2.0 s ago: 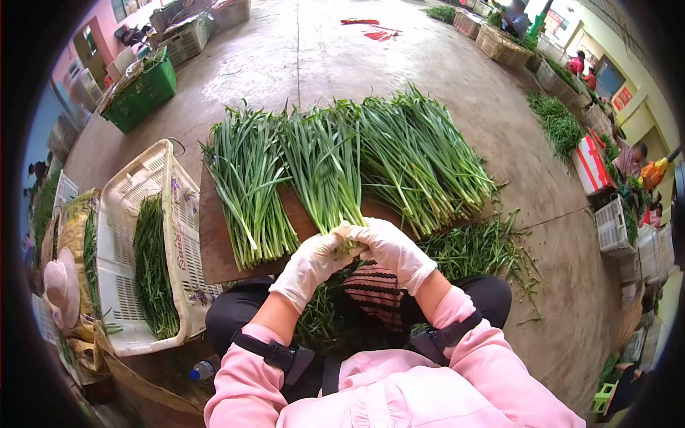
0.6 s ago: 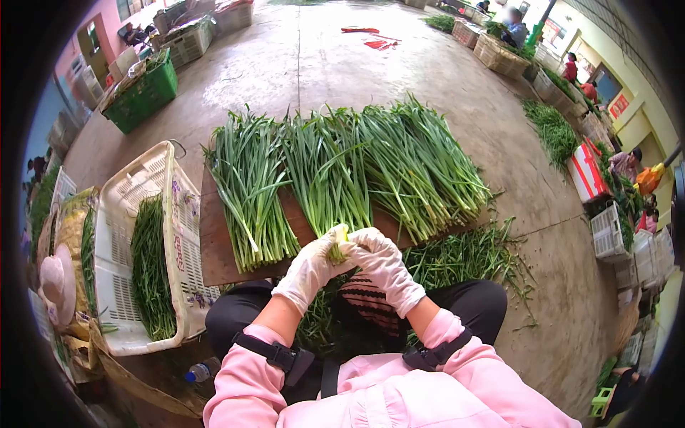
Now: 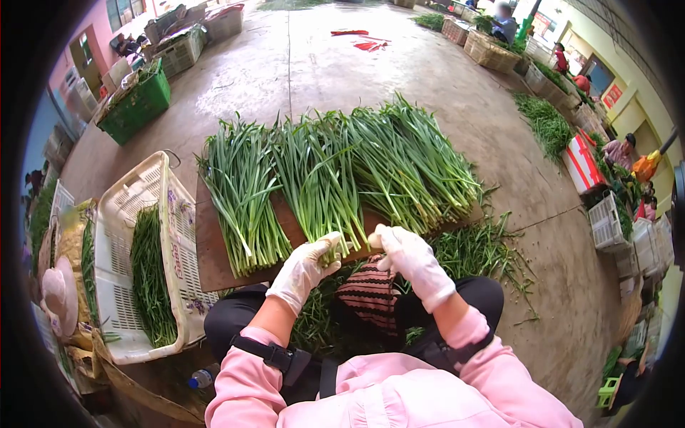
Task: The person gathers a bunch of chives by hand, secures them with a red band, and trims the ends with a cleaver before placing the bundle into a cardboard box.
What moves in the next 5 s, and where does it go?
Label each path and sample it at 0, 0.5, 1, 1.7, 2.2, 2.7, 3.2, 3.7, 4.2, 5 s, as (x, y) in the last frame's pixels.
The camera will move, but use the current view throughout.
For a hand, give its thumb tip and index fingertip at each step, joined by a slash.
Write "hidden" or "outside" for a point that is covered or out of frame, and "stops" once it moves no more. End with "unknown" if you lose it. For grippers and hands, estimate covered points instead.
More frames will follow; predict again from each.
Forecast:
bunch of green chives: (319, 184) (304, 176) (291, 180) (319, 199) (337, 172) (300, 141) (239, 205) (257, 245) (261, 238) (244, 235)
left hand: (329, 241)/(337, 234) (338, 234)/(345, 242) (331, 240)/(343, 237) (340, 260)/(344, 258) (355, 290)/(345, 238) (305, 192)/(337, 176) (260, 223)/(276, 199) (261, 250)/(277, 199) (275, 232)/(280, 200) (248, 226)/(256, 190)
right hand: (377, 239)/(373, 249) (338, 237)/(337, 239) (323, 258)/(315, 255) (361, 223)/(341, 232) (314, 201)/(318, 205) (292, 208)/(307, 158) (270, 253)/(276, 194) (328, 293)/(316, 268) (342, 313)/(349, 248) (406, 297)/(403, 296)

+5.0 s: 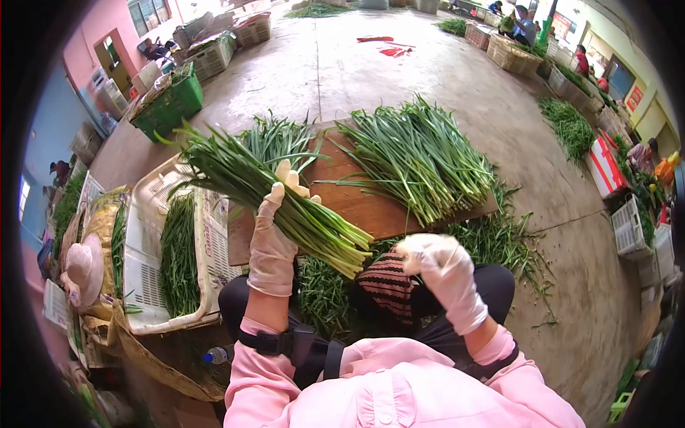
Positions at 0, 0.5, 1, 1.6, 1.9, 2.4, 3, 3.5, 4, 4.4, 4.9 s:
bunch of green chives: (273, 198) (335, 158) (351, 195) (338, 207) (313, 196) (353, 205) (355, 225) (368, 131) (356, 130) (340, 154) (269, 166)
left hand: (276, 188)/(286, 164) (351, 170)/(370, 160) (360, 220)/(373, 238) (364, 239)/(369, 222) (331, 225)/(344, 197) (379, 240)/(369, 244) (370, 257)/(383, 244) (366, 224)/(367, 203) (363, 215)/(362, 199) (274, 193)/(238, 187) (247, 194)/(244, 179)
right hand: (410, 260)/(408, 259) (354, 255)/(341, 259) (361, 262)/(357, 272) (388, 274)/(385, 257) (404, 267)/(406, 265) (349, 274)/(345, 274) (358, 295)/(357, 306) (331, 169)/(333, 162) (334, 150)/(336, 139) (341, 111)/(330, 116) (267, 124)/(263, 130)

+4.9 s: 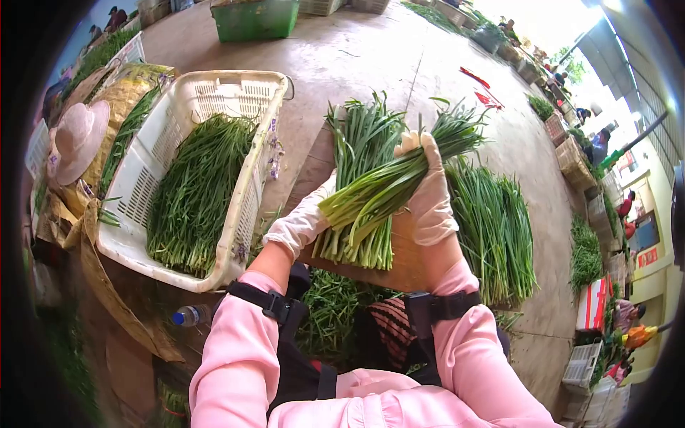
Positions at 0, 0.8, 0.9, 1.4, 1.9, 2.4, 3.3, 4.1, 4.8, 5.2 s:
bunch of green chives: (398, 180) (389, 191) (398, 200) (399, 202) (371, 187) hidden hidden hidden hidden hidden
large bunch of green chives: (364, 150) (364, 150) (364, 150) (364, 150) (341, 177) (375, 176) (410, 179) (448, 198) (455, 323) (576, 308)
left hand: (352, 193)/(349, 167) (353, 202)/(348, 174) (355, 216)/(344, 171) (354, 216)/(336, 173) (364, 192)/(333, 171) (379, 200)/(329, 163) (385, 192)/(335, 170) (395, 206)/(387, 201) (394, 311)/(391, 302) (449, 302)/(445, 258)
right hand: (428, 136)/(414, 136) (416, 158)/(403, 156) (418, 164)/(404, 164) (410, 158)/(401, 161) (347, 148)/(363, 150) (434, 172)/(462, 168) (467, 193)/(482, 196) (411, 207)/(395, 205) (414, 323)/(394, 305) (430, 315)/(441, 253)

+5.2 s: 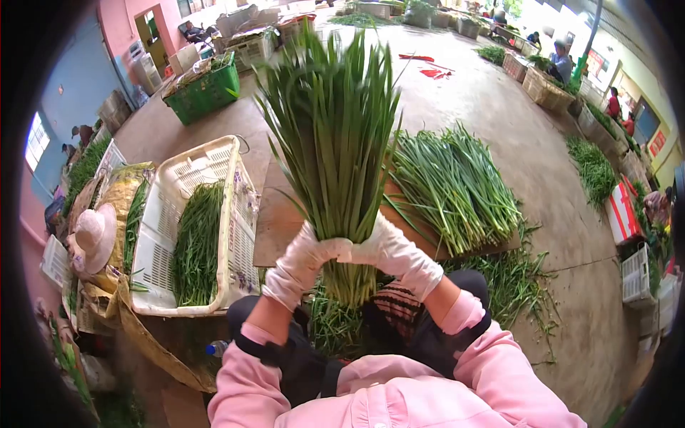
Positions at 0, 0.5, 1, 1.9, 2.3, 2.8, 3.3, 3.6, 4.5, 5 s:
large bunch of green chives: (338, 177) (336, 142) (336, 172) (335, 189) (333, 188) (333, 188) (333, 188) (333, 189) (338, 188) (338, 186)
left hand: (347, 242)/(346, 212) (348, 216)/(348, 194) (337, 177)/(328, 178) (358, 202)/(311, 183) (361, 208)/(307, 179) unknown
right hand: (330, 256)/(335, 208) (336, 214)/(330, 189) (335, 193)/(332, 186) (341, 184)/(346, 180) (334, 218)/(354, 210) (333, 241)/(343, 263) (337, 241)/(337, 267) (345, 230)/(359, 239) (371, 207)/(377, 214) (368, 197)/(370, 198)

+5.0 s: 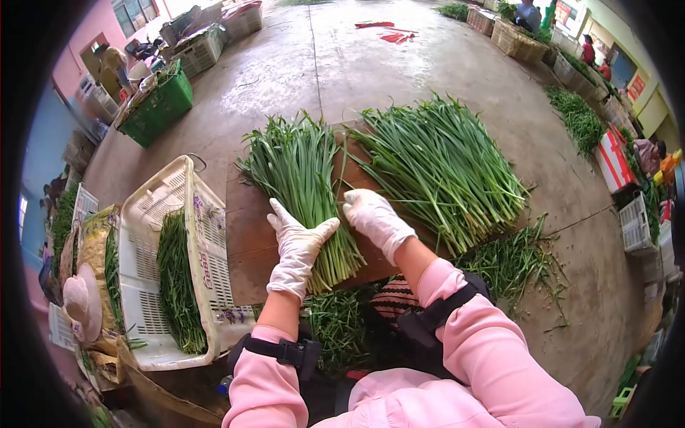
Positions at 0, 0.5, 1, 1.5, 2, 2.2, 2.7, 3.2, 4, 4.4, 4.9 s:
right hand: (344, 206)/(346, 204) (345, 187)/(349, 189) (320, 193)/(336, 197) (332, 201)/(342, 201) (334, 148)/(338, 153) (331, 205)/(338, 197) (338, 100)/(338, 107) (358, 226)/(362, 224) (346, 220)/(362, 223) (367, 230)/(363, 220) (363, 228)/(366, 223)

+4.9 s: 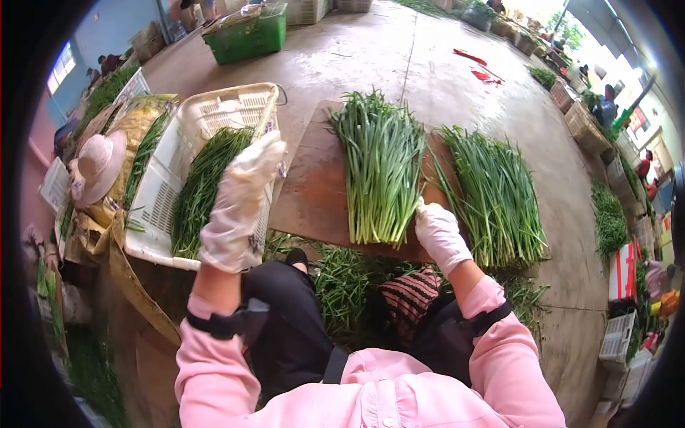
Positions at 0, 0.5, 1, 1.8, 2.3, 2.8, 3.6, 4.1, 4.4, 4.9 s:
bundle of red bands: hidden (250, 329) (260, 348) (218, 337) (261, 335) (321, 334) (310, 338) (274, 343) (224, 332) hidden
single red band: hidden hidden hidden hidden hidden hidden hidden (408, 253) (453, 205) (397, 275)
left hand: (272, 153)/(278, 141) (240, 323)/(247, 334) (258, 344)/(256, 345) (223, 331)/(246, 322) (272, 331)/(295, 332) (338, 336)/(352, 343) (327, 336)/(348, 340) (286, 361)/(304, 376) (231, 330)/(245, 337) (390, 259)/(377, 241)
right hand: (422, 210)/(424, 209) (432, 219)/(437, 199) (457, 240)/(463, 232) (361, 265)/(367, 271) (517, 253)/(515, 247) (363, 329)/(403, 239) (353, 316)/(347, 290) (498, 189)/(489, 179) (544, 184)/(539, 181) (447, 197)/(447, 183)

